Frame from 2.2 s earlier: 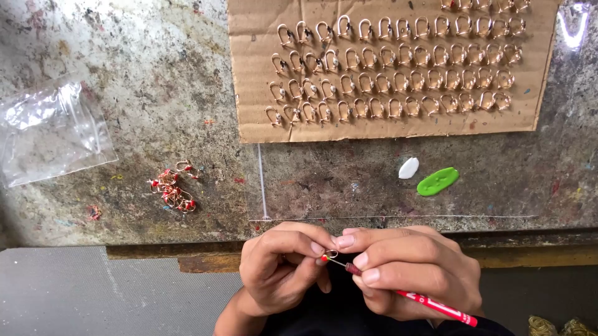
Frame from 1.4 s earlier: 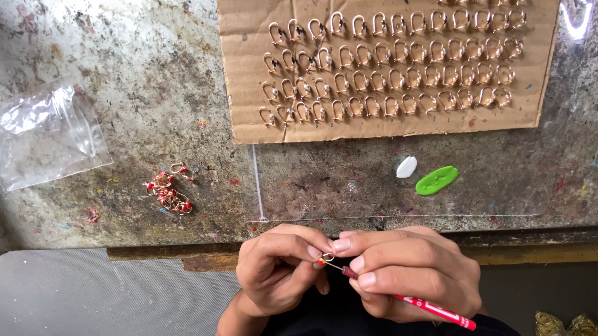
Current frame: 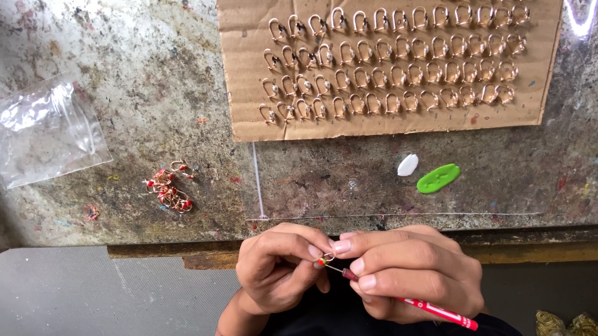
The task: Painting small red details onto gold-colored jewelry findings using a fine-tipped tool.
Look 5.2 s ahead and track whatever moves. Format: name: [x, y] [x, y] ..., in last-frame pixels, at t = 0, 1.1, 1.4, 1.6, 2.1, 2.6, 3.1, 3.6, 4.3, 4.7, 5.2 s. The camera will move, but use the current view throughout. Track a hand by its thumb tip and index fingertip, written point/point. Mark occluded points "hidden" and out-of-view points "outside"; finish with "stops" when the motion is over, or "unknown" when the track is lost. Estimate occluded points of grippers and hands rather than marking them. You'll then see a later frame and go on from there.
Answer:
red fine-tipped painting tool: [404, 299] [402, 299] [402, 298] [402, 298] [402, 299] [404, 297] [416, 293] [406, 287] stops
gold earring with red bead: [325, 259] [325, 261] [325, 260] [324, 260] [325, 261] [325, 262] [330, 250] stops
right hand: [361, 293]/[364, 286] [360, 293]/[366, 284] [360, 290]/[367, 284] [360, 290]/[367, 284] [361, 291]/[366, 284] [360, 287]/[369, 281] [370, 276]/[378, 273] [358, 260]/[365, 267] [359, 269]/[366, 267] stops

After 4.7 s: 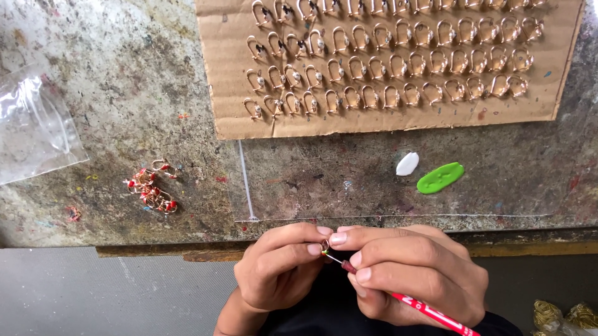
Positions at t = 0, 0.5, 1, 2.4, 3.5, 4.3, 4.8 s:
red fine-tipped painting tool: [403, 298] [403, 296] [402, 296] [402, 297] [403, 299] [376, 289] [369, 314]
gold earring with red bead: [325, 248] [324, 248] [325, 248] [324, 251] [325, 253] [332, 280] [330, 304]
left hand: [320, 258]/[312, 251] [321, 257]/[311, 251] [321, 259]/[311, 251] [325, 261]/[310, 251] [322, 262]/[312, 253] [330, 279]/[322, 277] [323, 286]/[318, 275]
right hand: [354, 278]/[361, 274] [354, 277]/[364, 274] [354, 278]/[361, 274] [355, 279]/[363, 276] [360, 283]/[367, 277] [352, 261]/[335, 264] [351, 317]/[329, 289]

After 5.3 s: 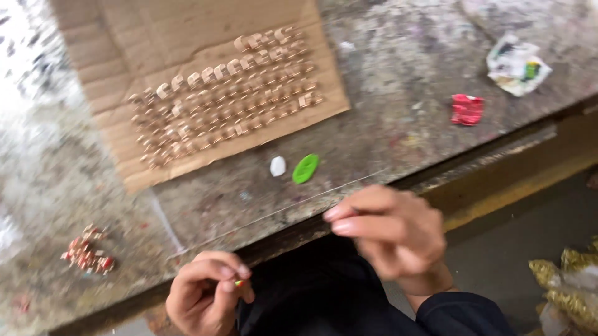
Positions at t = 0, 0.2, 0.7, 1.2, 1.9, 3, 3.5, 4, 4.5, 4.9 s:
red fine-tipped painting tool: [374, 238] [478, 184] [547, 132] [527, 155] [317, 179] [270, 261] [270, 256] [267, 256] [271, 258] [272, 258]
gold earring with red bead: [238, 282] [236, 275] [239, 269] [234, 264] [228, 254] [220, 257] stops
left hand: [231, 278]/[230, 275] [227, 271]/[225, 270] [232, 261]/[225, 263] [227, 259]/[223, 260] [216, 252]/[218, 252] [212, 256]/[210, 254] stops
right hand: [355, 224]/[340, 227] [456, 160]/[465, 161] [534, 106]/[535, 104] [552, 130]/[533, 129] [287, 173]/[295, 166] [238, 268]/[245, 269] [241, 262]/[245, 256] [241, 262]/[243, 256] [246, 268]/[246, 259] [247, 268]/[247, 260]

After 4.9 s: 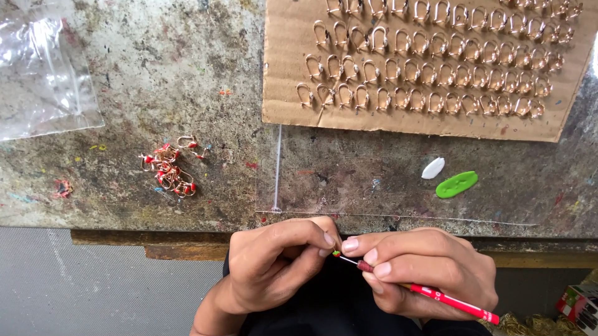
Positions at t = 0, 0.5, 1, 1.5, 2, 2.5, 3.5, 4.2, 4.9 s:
red fine-tipped painting tool: [420, 289] [471, 315] [526, 229] [447, 307] [410, 292] [405, 288] [405, 288] [494, 306] [561, 273]
gold earring with red bead: [336, 252] [340, 253] [346, 254] [340, 244] [336, 235] [336, 234] [336, 236] [345, 240] [347, 259]
left hand: [324, 245]/[326, 239] [324, 244]/[326, 243] [339, 249]/[331, 250] [340, 247]/[321, 247] [338, 241]/[315, 240] [337, 239]/[317, 239] [338, 241]/[317, 240] [336, 242]/[331, 242] [332, 252]/[337, 249]
right hand: [369, 278]/[380, 273] [432, 304]/[433, 285] [477, 188]/[481, 190] [397, 294]/[404, 283] [359, 261]/[380, 267] [357, 261]/[376, 264] [358, 262]/[379, 263] [442, 267]/[443, 264] [494, 232]/[521, 233]

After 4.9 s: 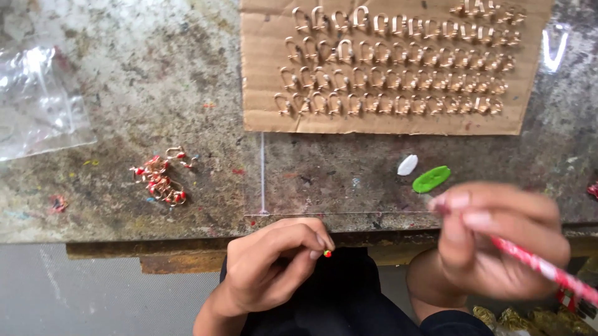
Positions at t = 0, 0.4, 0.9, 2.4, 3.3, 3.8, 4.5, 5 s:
red fine-tipped painting tool: [513, 250] [402, 286] [393, 281] stops
gold earring with red bead: [327, 253] [323, 248] [321, 245] [324, 242] [324, 241] [323, 242] [319, 246] [320, 246]
right hand: [455, 218]/[480, 218] [356, 271]/[372, 271] [347, 273]/[360, 268] [347, 264]/[364, 261] [344, 262]/[359, 260] [351, 269]/[364, 262] [347, 269]/[361, 264] [348, 265]/[362, 264]

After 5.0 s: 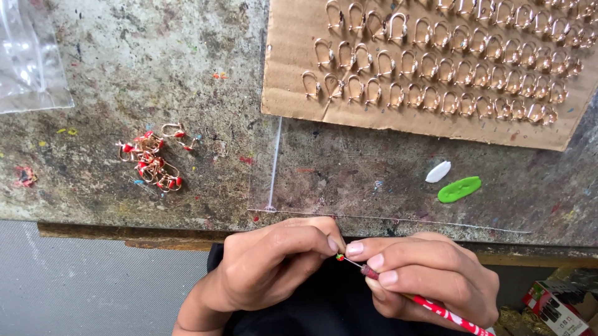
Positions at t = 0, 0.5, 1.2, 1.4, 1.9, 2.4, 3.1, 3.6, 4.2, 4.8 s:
red fine-tipped painting tool: [420, 300] [419, 299] [411, 301] [409, 300] [409, 301] [438, 324] outside [504, 324] [506, 315] [510, 315]
gold earring with red bead: [340, 256] [340, 255] [342, 248] [341, 247] [343, 246] [351, 266] [357, 286] outside outside outside
left hand: [321, 254]/[328, 246] [321, 252]/[328, 244] [327, 253]/[326, 240] [328, 252]/[327, 239] [328, 252]/[327, 239] [328, 264]/[340, 256] [344, 285]/[350, 276] outside outside outside
right hand: [367, 279]/[386, 280] [368, 279]/[387, 280] [359, 278]/[385, 279] [360, 278]/[385, 277] [362, 280]/[386, 281] [399, 306]/[421, 299] outside [488, 302]/[501, 303] [484, 286]/[499, 295] [484, 287]/[504, 294]

